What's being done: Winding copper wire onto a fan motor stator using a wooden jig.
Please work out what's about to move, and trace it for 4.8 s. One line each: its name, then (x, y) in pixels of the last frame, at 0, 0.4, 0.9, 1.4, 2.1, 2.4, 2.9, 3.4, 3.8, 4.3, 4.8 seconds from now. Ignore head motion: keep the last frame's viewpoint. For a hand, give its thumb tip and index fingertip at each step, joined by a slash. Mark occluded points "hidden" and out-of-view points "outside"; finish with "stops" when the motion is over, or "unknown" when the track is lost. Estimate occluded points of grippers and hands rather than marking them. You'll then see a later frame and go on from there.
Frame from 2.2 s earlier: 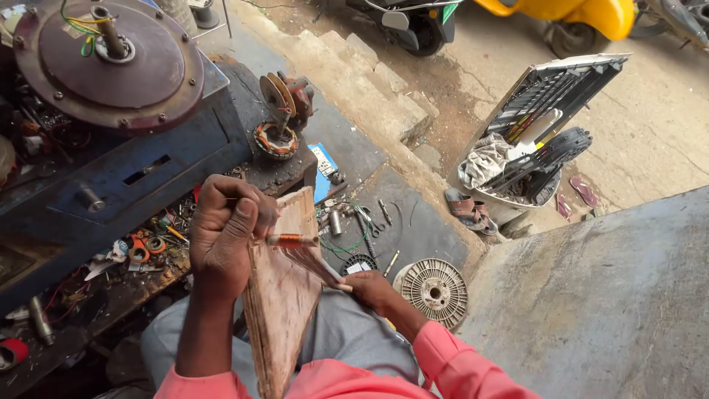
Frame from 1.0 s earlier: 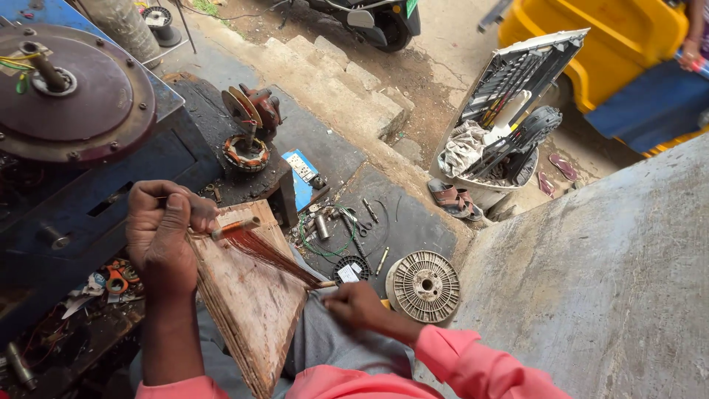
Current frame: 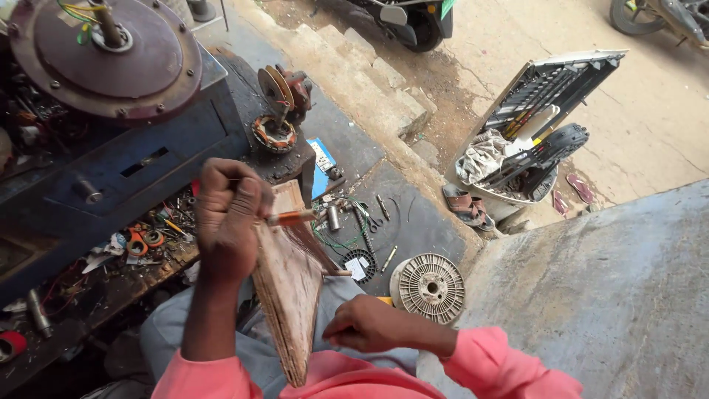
wooden winding jig with pegs: (288, 283) (290, 290) (288, 280) (276, 291) (289, 296) (271, 288) (291, 304) (282, 290) (276, 284) (278, 286) (301, 277)
copper wire coil: (304, 233) (311, 244) (307, 229) (313, 241) (315, 249) (302, 236) (317, 260) (311, 243) (291, 232) (313, 234) (319, 243)
left hand: (253, 179)/(250, 184) (271, 206)/(270, 207) (260, 172)/(260, 176) (250, 200)/(250, 201) (275, 210)/(274, 211) (227, 187)/(227, 188) (281, 229)/(282, 228) (248, 198)/(250, 199) (222, 178)/(222, 181) (250, 187)/(252, 190) (273, 188)/(274, 190)
right hand: (337, 344)/(327, 338) (327, 194)/(328, 194) (331, 346)/(322, 341) (340, 255)/(343, 258) (323, 194)/(324, 195) (343, 299)/(340, 298) (320, 206)/(323, 207) (347, 270)/(348, 276) (338, 322)/(331, 310) (339, 252)/(352, 257) (322, 221)/(313, 220)

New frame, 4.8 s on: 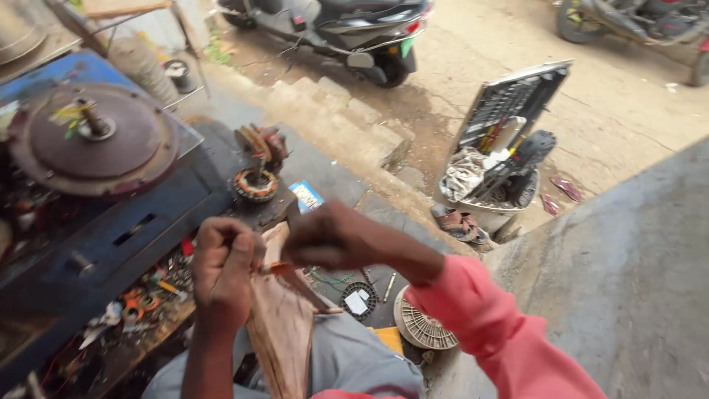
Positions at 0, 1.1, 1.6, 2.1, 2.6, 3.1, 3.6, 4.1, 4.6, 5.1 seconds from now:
wooden winding jig with pegs: (279, 316) (261, 319) (262, 322) (252, 319) (245, 326) (258, 325) (254, 320) (256, 312) (245, 315) (252, 320)
copper wire coil: (297, 282) (294, 273) (297, 276) (285, 267) (306, 264) (296, 268) (309, 261) (278, 260) (301, 254) (304, 263)
left hand: (243, 236)/(245, 238) (209, 226)/(210, 229) (249, 228)/(248, 228) (224, 215)/(224, 223) (209, 225)/(208, 227) (222, 217)/(223, 218) (231, 215)/(232, 221) (227, 205)/(227, 214) (202, 212)/(205, 217) (226, 217)/(226, 225)
right hand: (297, 260)/(290, 260) (338, 305)/(335, 304) (290, 222)/(291, 222) (326, 346)/(319, 347) (335, 289)/(335, 296) (332, 345)/(328, 342) (317, 234)/(320, 238) (315, 307)/(314, 305) (346, 328)/(338, 321) (328, 240)/(318, 236)

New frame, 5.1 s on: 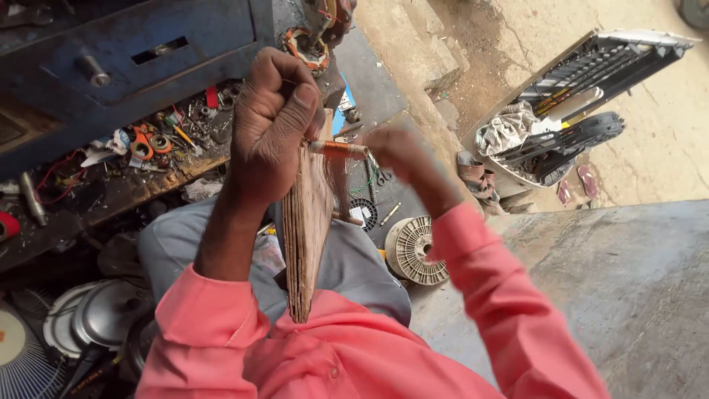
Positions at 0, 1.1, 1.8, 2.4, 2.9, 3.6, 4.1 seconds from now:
wooden winding jig with pegs: (307, 222) (298, 215) (296, 215) (300, 230) (317, 235) (316, 234) (297, 222)
copper wire coil: (337, 168) (332, 161) (331, 160) (339, 176) (347, 182) (346, 176) (336, 162)
left hand: (310, 89)/(305, 98) (284, 71)/(288, 84) (280, 77)/(284, 82) (301, 101)/(296, 111) (327, 100)/(321, 110) (325, 99)/(322, 106) (286, 83)/(289, 96)
right hand: (371, 153)/(360, 145) (353, 265)/(346, 254) (355, 248)/(350, 244) (364, 207)/(352, 201) (367, 163)/(361, 170) (368, 216)/(363, 214) (358, 278)/(354, 274)

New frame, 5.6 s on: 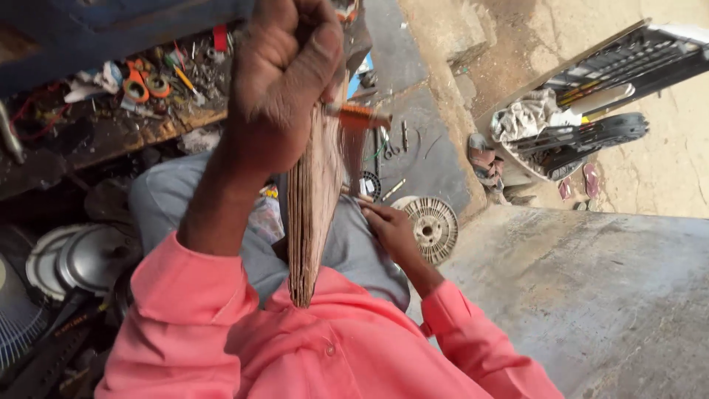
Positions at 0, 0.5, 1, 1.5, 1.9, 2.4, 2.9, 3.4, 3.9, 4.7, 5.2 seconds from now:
wooden winding jig with pegs: (314, 202) (346, 224) (341, 200) (317, 205) (343, 220) (315, 200) (345, 225) (325, 215) (334, 222) (333, 221) (320, 220)
copper wire coil: (353, 142) (371, 159) (372, 140) (351, 141) (386, 157) (347, 133) (362, 159) (355, 145) (369, 151) stops
left hand: (336, 30)/(331, 40) (393, 80)/(385, 84) (378, 28)/(373, 47) (340, 30)/(334, 37) (386, 57)/(376, 68) (330, 25)/(326, 28) (391, 86)/(382, 91) (354, 46)/(352, 51) (375, 61)/(369, 67) (372, 56)/(364, 69) (369, 67)/(358, 79)
right hand: (366, 212)/(362, 204) (413, 86)/(409, 88) (379, 266)/(367, 261) (359, 213)/(355, 209) (415, 235)/(404, 229) (366, 211)/(362, 202) (402, 99)/(401, 108) (364, 221)/(363, 212) (363, 251)/(353, 245) (364, 266)/(356, 255) (364, 211)/(360, 202)

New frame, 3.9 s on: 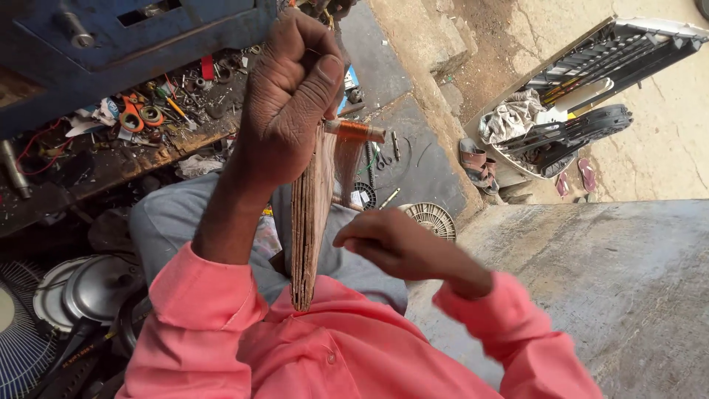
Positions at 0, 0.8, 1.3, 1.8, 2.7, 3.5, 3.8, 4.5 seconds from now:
copper wire coil: (349, 152) (349, 152) (356, 158) (350, 167) (344, 163) (343, 166) (337, 151) (337, 151)
left hand: (335, 62)/(331, 69) (330, 57)/(326, 70) (330, 68)/(322, 80) (341, 92)/(333, 98) (335, 89)/(330, 94) (330, 89)/(325, 93) (308, 55)/(309, 64) (311, 70)/(306, 77)
right hand: (350, 247)/(340, 242) (353, 263)/(346, 253) (358, 217)/(353, 208) (379, 111)/(379, 113) (374, 145)/(365, 140) (363, 165)/(357, 159) (351, 270)/(345, 263) (348, 240)/(344, 233)

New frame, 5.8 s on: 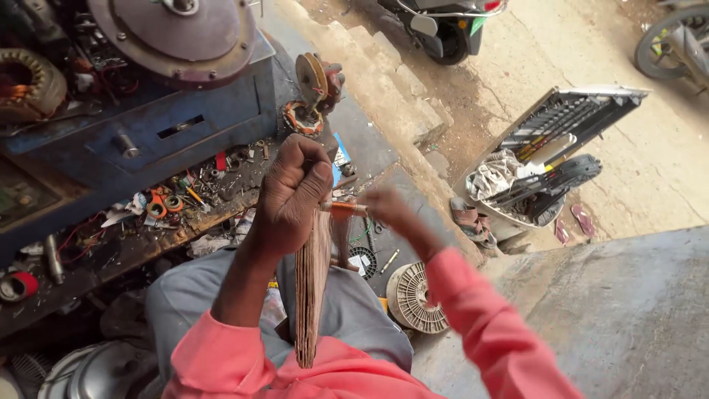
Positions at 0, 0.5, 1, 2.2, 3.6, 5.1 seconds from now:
wooden winding jig with pegs: (311, 272) (324, 265) (319, 258) (331, 259) (332, 246) (334, 247)
copper wire coil: (341, 225) (343, 222) (321, 225) (355, 215) (353, 199) (356, 202)
left hand: (326, 166)/(325, 167) (323, 163)/(322, 165) (309, 161)/(309, 164) (330, 136)/(327, 168) (344, 141)/(340, 146) (345, 154)/(344, 153)
right hand: (358, 201)/(357, 207) (347, 300)/(338, 295) (349, 263)/(343, 266) (699, 242)/outside outside outside

